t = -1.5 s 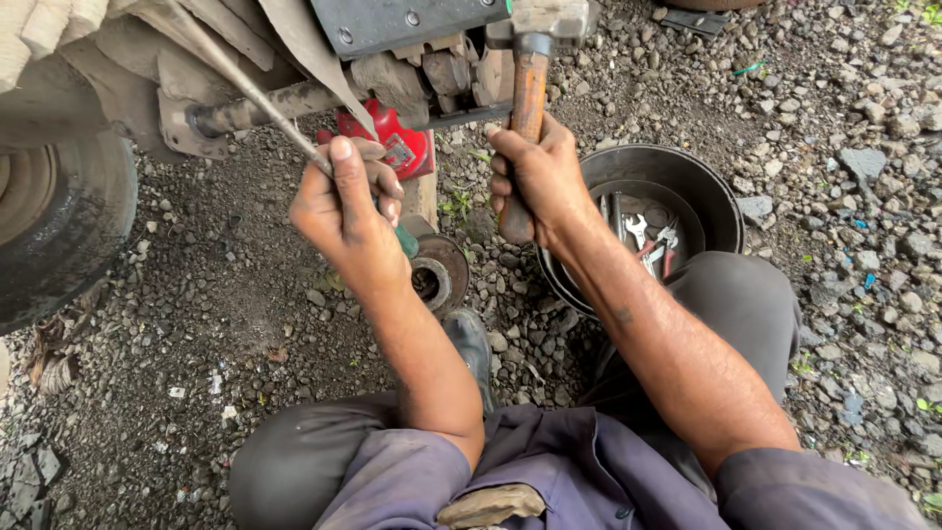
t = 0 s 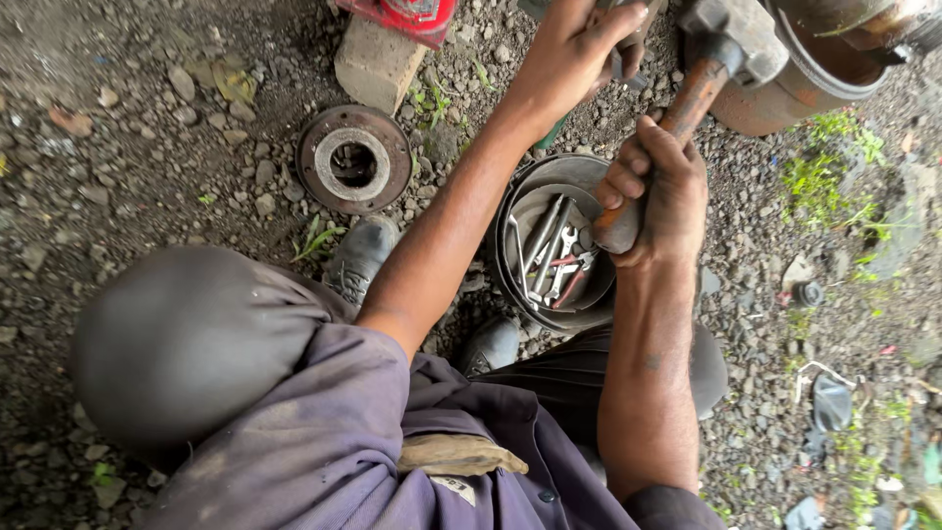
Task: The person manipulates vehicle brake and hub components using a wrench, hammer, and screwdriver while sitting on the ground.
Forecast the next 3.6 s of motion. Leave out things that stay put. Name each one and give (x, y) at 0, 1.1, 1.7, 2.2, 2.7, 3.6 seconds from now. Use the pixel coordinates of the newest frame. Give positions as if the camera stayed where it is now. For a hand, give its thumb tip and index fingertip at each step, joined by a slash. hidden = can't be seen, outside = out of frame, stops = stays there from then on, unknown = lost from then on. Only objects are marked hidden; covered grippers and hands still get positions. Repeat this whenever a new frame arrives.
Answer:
wooden-handled sledge hammer: (693, 102) (703, 102) (686, 153) (659, 174) (644, 158) (715, 241)
long green-handled screwdriver: (586, 52) (591, 50) (605, 50) (522, 34) (551, 32) (612, 198)
left hand: (642, 8)/(642, 21) (642, 22)/(638, 27) (630, 41)/(627, 37) (562, 59)/(586, 24) (576, 79)/(597, 38) (595, 217)/(591, 226)
right hand: (650, 123)/(655, 128) (654, 121)/(661, 120) (642, 168)/(648, 170) (618, 174)/(624, 181) (604, 160)/(605, 166) (739, 234)/(736, 229)

